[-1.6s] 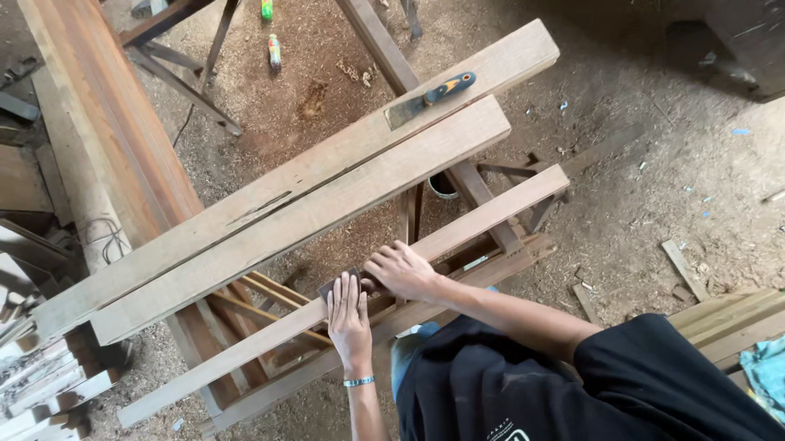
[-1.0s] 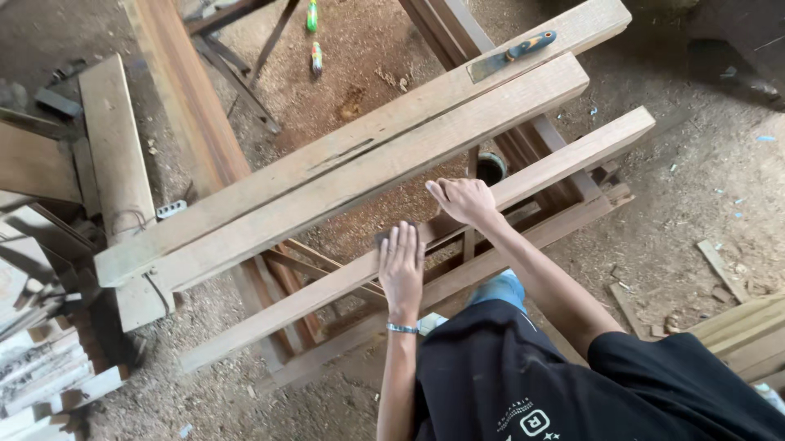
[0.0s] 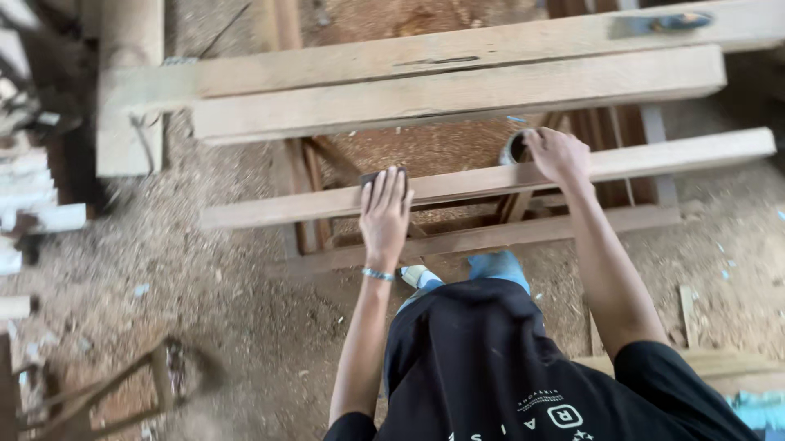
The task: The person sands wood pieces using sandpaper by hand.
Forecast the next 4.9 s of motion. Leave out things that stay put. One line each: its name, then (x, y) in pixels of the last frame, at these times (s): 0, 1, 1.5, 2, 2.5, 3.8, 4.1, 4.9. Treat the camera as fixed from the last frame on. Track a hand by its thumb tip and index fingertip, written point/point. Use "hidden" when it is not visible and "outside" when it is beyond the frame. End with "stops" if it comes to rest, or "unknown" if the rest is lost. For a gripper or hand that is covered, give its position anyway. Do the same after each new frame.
dark sandpaper sheet: (383, 180) (403, 194) (395, 184) (349, 201) (311, 211) (200, 252) (252, 234) (219, 241)
left hand: (411, 193)/(400, 174) (430, 205)/(421, 184) (428, 185)/(411, 167) (382, 198)/(367, 183) (346, 217)/(337, 196) (230, 250)/(223, 234) (279, 240)/(271, 219) (247, 245)/(240, 226)
right hand: (526, 133)/(535, 147) (483, 149)/(494, 154) (469, 157)/(493, 172) (469, 158)/(507, 177) (502, 142)/(519, 163) (446, 165)/(460, 182) (448, 167)/(455, 180) (449, 161)/(456, 174)

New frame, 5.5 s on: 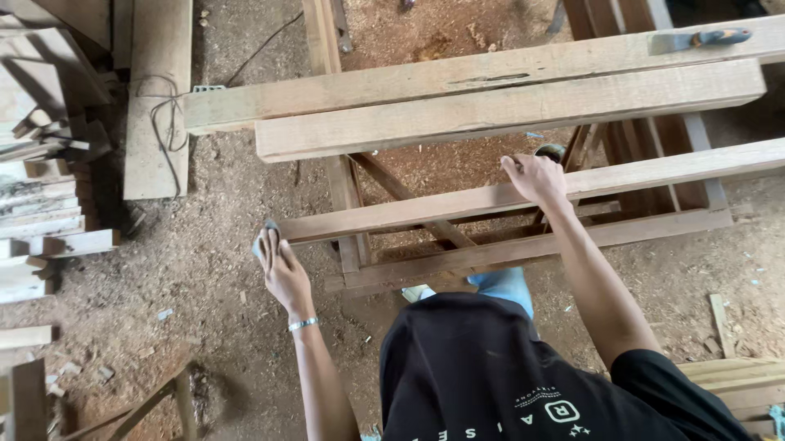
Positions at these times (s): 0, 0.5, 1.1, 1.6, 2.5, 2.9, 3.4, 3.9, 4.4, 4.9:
dark sandpaper sheet: (266, 240) (262, 224) (268, 227) (264, 234) (261, 218) (354, 199) (277, 213) (335, 216) (268, 214) (270, 234)
left hand: (278, 238)/(272, 229) (269, 225)/(266, 218) (268, 221)/(272, 218) (261, 228)/(284, 243) (263, 216)/(256, 208) (376, 204)/(365, 189) (299, 210)/(289, 199) (346, 220)/(340, 205) (270, 208)/(270, 206) (281, 243)/(268, 230)

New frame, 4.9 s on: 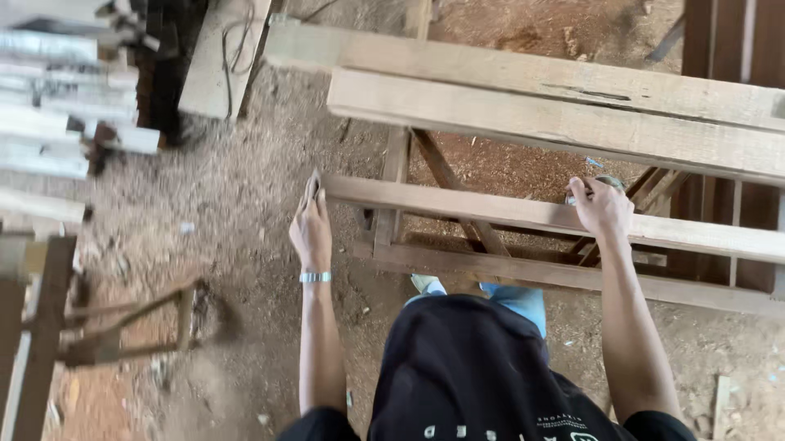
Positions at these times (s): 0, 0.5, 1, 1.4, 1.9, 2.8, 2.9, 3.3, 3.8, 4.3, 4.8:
dark sandpaper sheet: (313, 186) (313, 172) (312, 189) (354, 179) (319, 181) (394, 174) (432, 182) (462, 205) (469, 241) (532, 202) (533, 213)
left hand: (320, 197)/(312, 181) (322, 171)/(320, 179) (333, 195)/(322, 180) (374, 194)/(372, 175) (341, 194)/(337, 176) (413, 184)/(411, 173) (449, 194)/(447, 184) (474, 227)/(478, 208) (449, 224)/(447, 248) (469, 202)/(463, 180) (473, 216)/(465, 181)
right hand: (572, 181)/(576, 192) (581, 179)/(584, 200) (575, 185)/(577, 199) (568, 185)/(575, 198) (572, 190)/(571, 206) (559, 183)/(565, 194) (556, 185)/(563, 202) (563, 185)/(564, 197) (536, 220)/(519, 212) (524, 221)/(527, 196) (500, 232)/(531, 199)

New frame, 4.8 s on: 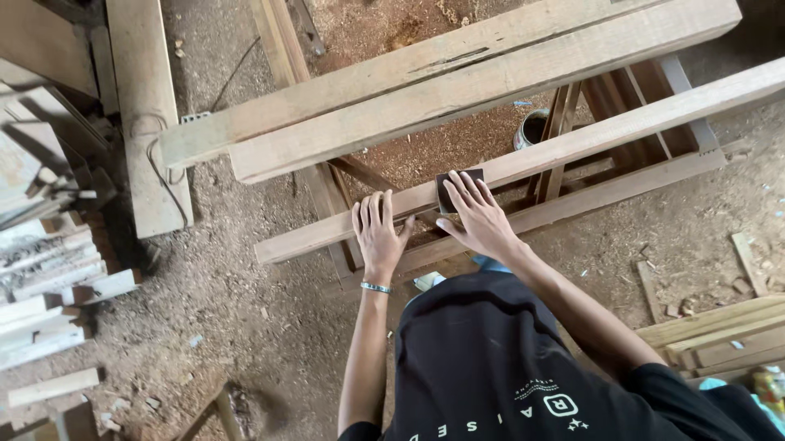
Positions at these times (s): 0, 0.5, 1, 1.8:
dark sandpaper sheet: (459, 190) (461, 194) (454, 186) (445, 182)
right hand: (439, 221)/(452, 179) (437, 219)/(448, 179) (436, 207)/(441, 175) (429, 193)/(432, 178)

